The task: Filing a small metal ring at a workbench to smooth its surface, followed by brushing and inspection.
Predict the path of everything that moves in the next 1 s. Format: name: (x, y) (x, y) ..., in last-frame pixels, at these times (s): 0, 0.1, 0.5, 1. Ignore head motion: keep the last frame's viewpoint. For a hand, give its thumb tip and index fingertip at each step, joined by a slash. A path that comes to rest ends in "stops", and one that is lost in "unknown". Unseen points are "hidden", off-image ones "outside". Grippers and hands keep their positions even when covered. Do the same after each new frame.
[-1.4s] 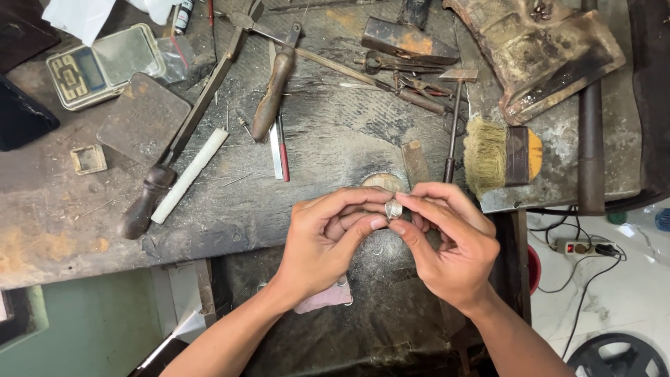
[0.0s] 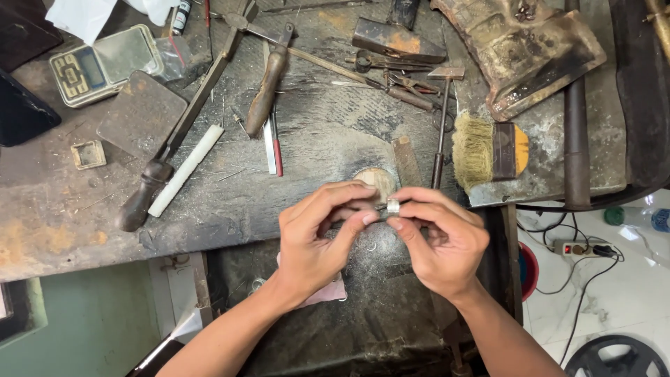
left hand: (372, 209)/(370, 192) (376, 210)/(371, 192) (383, 211)/(390, 202) (378, 219)/(364, 234)
right hand: (397, 217)/(394, 212) (396, 215)/(402, 212) (396, 216)/(414, 210) (400, 212)/(411, 193)

